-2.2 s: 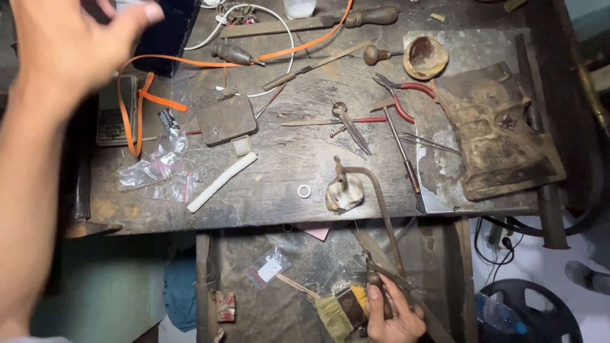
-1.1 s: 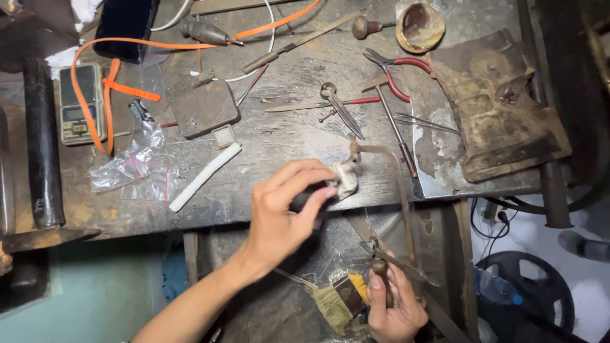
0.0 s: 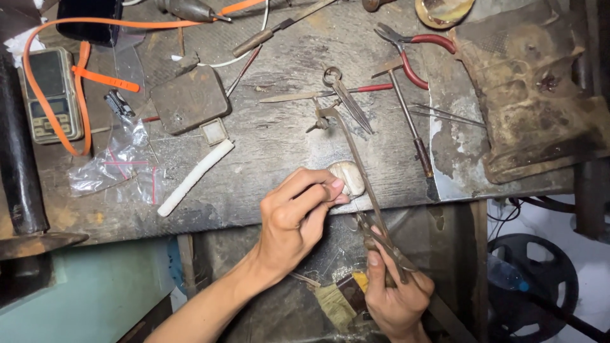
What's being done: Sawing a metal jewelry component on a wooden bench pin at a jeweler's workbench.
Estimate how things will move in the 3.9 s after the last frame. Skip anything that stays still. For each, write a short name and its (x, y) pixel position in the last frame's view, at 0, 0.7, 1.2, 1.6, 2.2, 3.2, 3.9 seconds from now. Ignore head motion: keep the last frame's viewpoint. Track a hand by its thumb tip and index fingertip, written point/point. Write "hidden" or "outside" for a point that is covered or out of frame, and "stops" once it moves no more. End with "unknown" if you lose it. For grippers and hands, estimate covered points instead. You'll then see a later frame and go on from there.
jeweler's saw with metal frame: (372, 195) (381, 223) (374, 209) (373, 201) (376, 209) (372, 197) (371, 192)
right hand: (371, 252)/(376, 238) (377, 269)/(376, 256) (377, 274)/(382, 261) (377, 268)/(382, 252) (374, 271)/(376, 259) (376, 275)/(378, 258) (371, 271)/(374, 254)

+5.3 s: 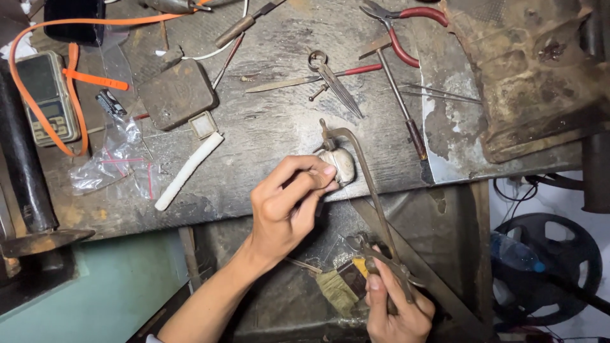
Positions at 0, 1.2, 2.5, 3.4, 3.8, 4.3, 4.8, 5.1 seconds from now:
jeweler's saw with metal frame: (381, 215) (374, 213) (372, 212) (367, 205) (352, 181) (367, 204) (355, 192) (355, 193)
left hand: (327, 179)/(330, 178) (328, 174)/(324, 183) (327, 176)/(321, 186) (325, 177)/(321, 184) (325, 176)/(319, 184) (326, 177)/(320, 182) (323, 176)/(318, 187) (322, 176)/(317, 187)
right hand: (376, 272)/(376, 259) (375, 267)/(374, 253) (376, 267)/(374, 254) (380, 262)/(379, 247) (370, 254)/(372, 235) (381, 263)/(381, 247) (376, 258)/(375, 241) (377, 257)/(375, 239)

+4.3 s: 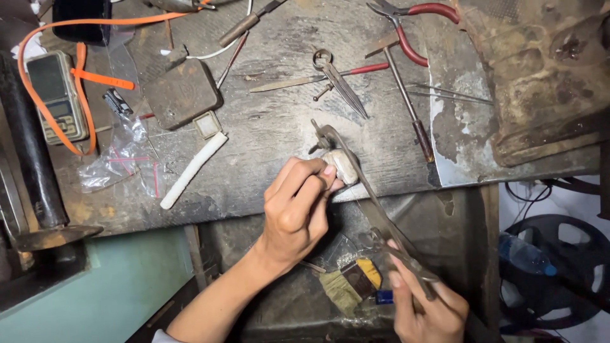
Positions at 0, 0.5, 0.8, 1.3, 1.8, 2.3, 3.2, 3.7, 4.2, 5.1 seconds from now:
jeweler's saw with metal frame: (376, 202) (365, 189) (365, 190) (366, 190) (373, 200) (360, 178) (364, 185) (371, 196) (363, 180) (376, 198)
left hand: (334, 174)/(328, 179) (332, 173)/(326, 184) (330, 173)/(325, 184) (329, 172)/(322, 187) (330, 172)/(320, 189) (331, 173)/(322, 189) (331, 173)/(324, 188) stops
right hand: (390, 263)/(390, 247) (384, 257)/(384, 240) (385, 256)/(384, 238) (386, 257)/(386, 240) (390, 260)/(387, 248) (382, 246)/(381, 228) (387, 253)/(387, 237) (389, 255)/(387, 242) (383, 249)/(382, 231) (389, 259)/(390, 244)

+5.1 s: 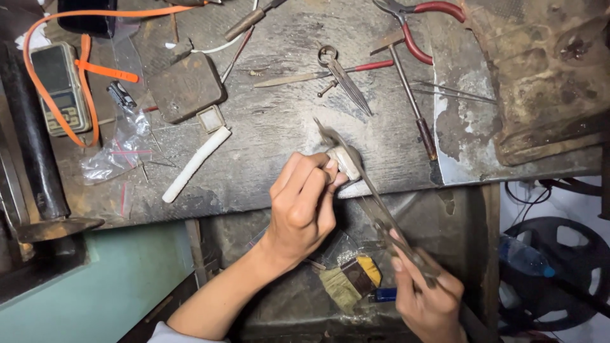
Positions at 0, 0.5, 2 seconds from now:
jeweler's saw with metal frame: (377, 198) (367, 184) (378, 203)
right hand: (390, 259)/(391, 244) (384, 245)/(382, 228) (394, 262)/(393, 246)

